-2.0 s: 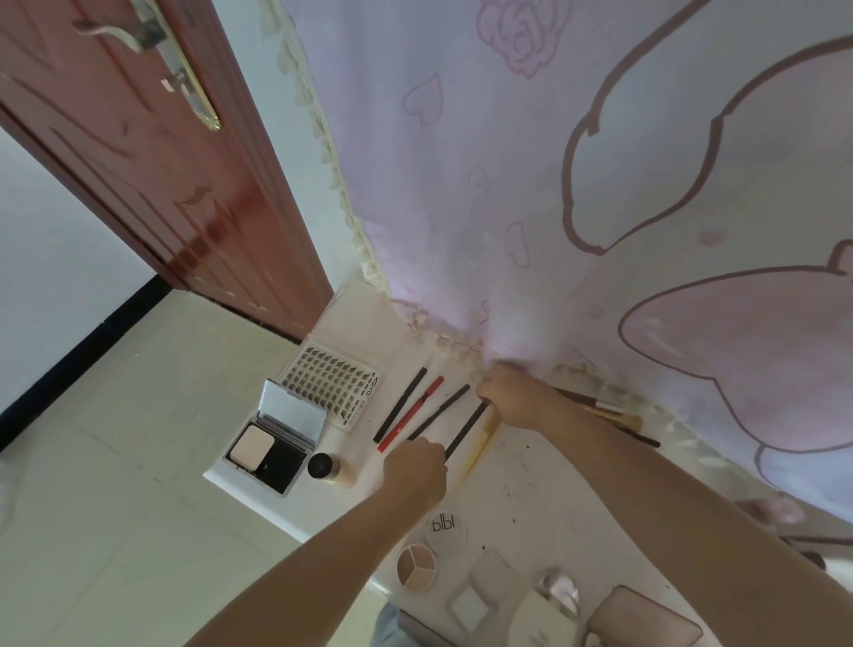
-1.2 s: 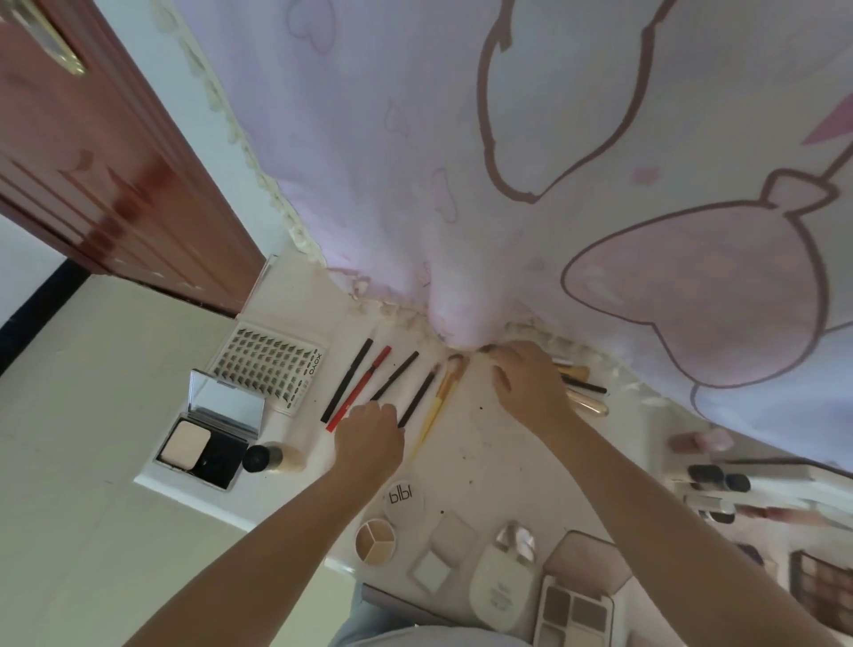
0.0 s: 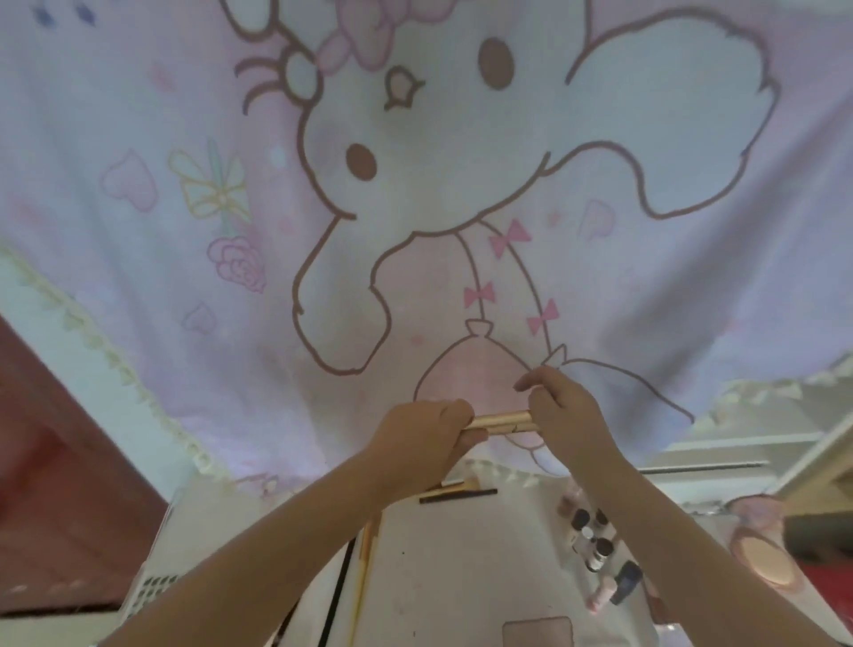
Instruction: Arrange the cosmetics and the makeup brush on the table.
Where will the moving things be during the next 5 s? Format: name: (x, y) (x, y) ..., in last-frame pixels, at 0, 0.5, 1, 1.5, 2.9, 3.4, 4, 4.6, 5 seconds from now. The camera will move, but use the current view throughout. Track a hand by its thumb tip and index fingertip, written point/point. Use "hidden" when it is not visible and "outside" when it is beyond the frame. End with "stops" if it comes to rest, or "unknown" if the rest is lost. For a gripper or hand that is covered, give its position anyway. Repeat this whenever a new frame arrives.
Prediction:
gold mascara tube: (498, 423) (442, 341) (471, 298) (467, 314) (459, 301) (462, 342) (445, 419) (393, 511) (379, 541)
left hand: (495, 420)/(466, 415) (436, 318)/(457, 338) (456, 299)/(436, 288) (468, 322)/(447, 317) (450, 301)/(428, 305) (446, 350)/(431, 342) (428, 424)/(413, 419) (387, 522)/(376, 502) (386, 560)/(368, 564)
right hand: (537, 385)/(515, 389) (507, 337)/(491, 362) (504, 275)/(498, 286) (504, 291)/(496, 299) (485, 287)/(480, 308) (484, 334)/(488, 345) (473, 423)/(463, 407) (424, 489)/(419, 473) (477, 495)/(478, 484)

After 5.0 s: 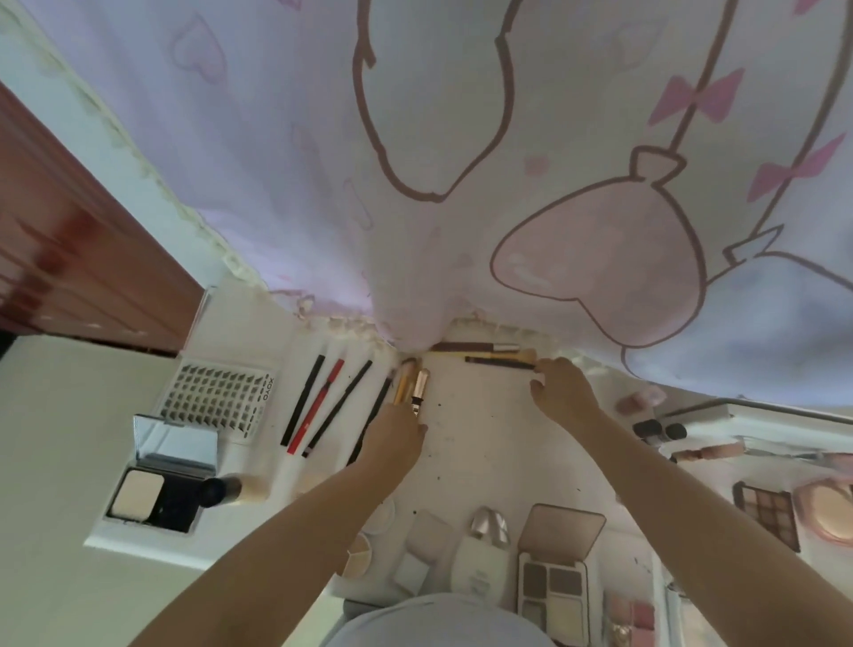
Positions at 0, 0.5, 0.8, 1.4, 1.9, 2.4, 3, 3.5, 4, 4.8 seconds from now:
gold mascara tube: (418, 395) (414, 392) (412, 401) (409, 420) stops
black eyeliner pencil: (501, 363) (500, 381) (497, 394) (511, 419) (423, 393) (439, 403) (365, 400) (360, 395) (359, 405) (359, 405)
brown lip gloss with silver cap: (476, 347) (476, 347) (476, 347) (476, 347) (476, 347) (476, 347) (476, 347) (476, 347) (460, 345) (546, 374)
left hand: (423, 415)/(403, 411) (421, 400)/(395, 400) (473, 403)/(462, 404) (482, 412)/(471, 406) (385, 398)/(380, 396) (379, 411)/(372, 410) (334, 433)/(333, 426) (345, 420)/(332, 419) (346, 419)/(340, 412) (520, 389)/(514, 367)
right hand: (534, 375)/(536, 363) (543, 384)/(535, 378) (522, 387)/(519, 388) (553, 430)/(547, 434) (548, 401)/(541, 396) (485, 400)/(478, 396) (387, 367)/(380, 364) (387, 363)/(379, 359) (487, 349)/(481, 335) (549, 374)/(540, 373)

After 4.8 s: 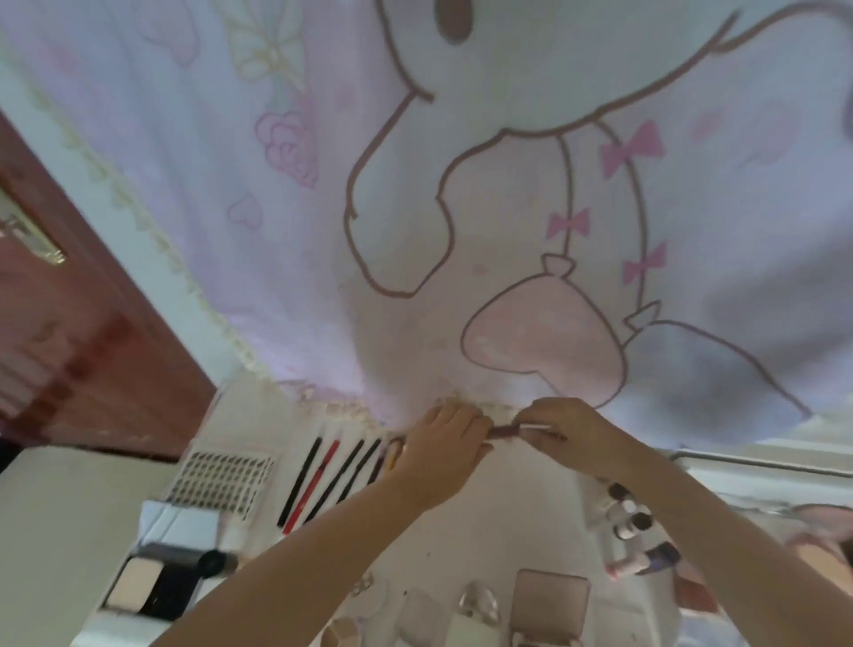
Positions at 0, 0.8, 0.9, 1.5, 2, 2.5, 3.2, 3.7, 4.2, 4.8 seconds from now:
brown lip gloss with silver cap: (512, 430) (555, 331) (552, 330) (561, 319) (572, 293) (578, 308) (631, 427) (613, 465) (609, 482) (530, 509)
left hand: (491, 444)/(485, 425) (535, 324)/(532, 316) (527, 322)/(521, 320) (529, 304)/(527, 310) (540, 272)/(534, 280) (539, 291)/(538, 296) (611, 417)/(587, 424) (507, 484)/(503, 459) (474, 511)/(476, 470) (433, 494)/(433, 452)
right hand: (507, 424)/(507, 429) (592, 293)/(598, 344) (586, 304)/(594, 339) (596, 304)/(582, 302) (607, 271)/(612, 310) (606, 326)/(609, 287) (664, 423)/(672, 442) (629, 437)/(632, 439) (620, 455)/(623, 454) (509, 435)/(508, 422)

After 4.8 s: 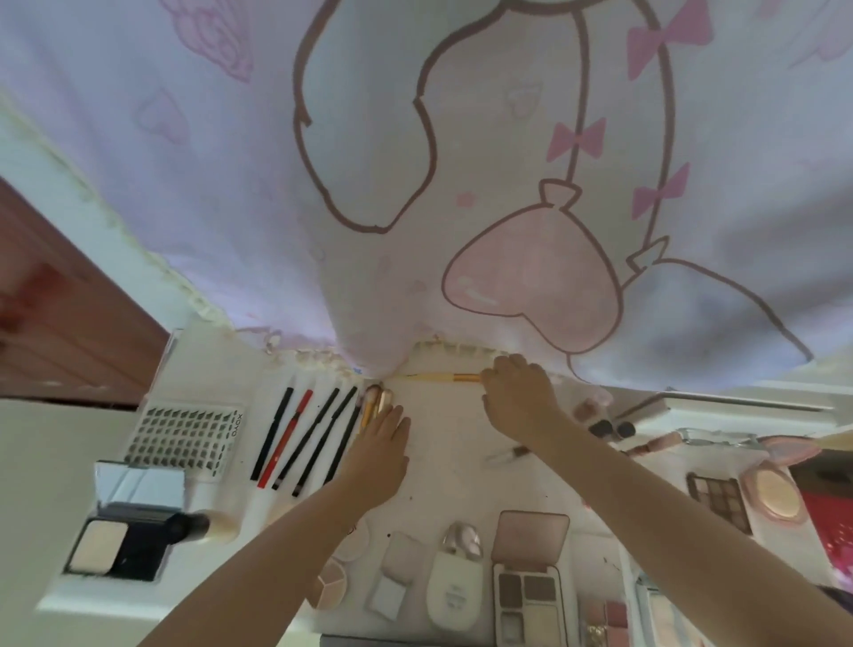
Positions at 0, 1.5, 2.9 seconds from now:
brown lip gloss with silver cap: (508, 456) (582, 420) (545, 457)
yellow makeup brush: (456, 378) (449, 377) (427, 411)
left hand: (409, 446)/(407, 403) (430, 464)/(438, 426) (370, 461)/(378, 430)
right hand: (488, 385)/(487, 370) (599, 410)/(595, 409) (412, 430)/(410, 429)

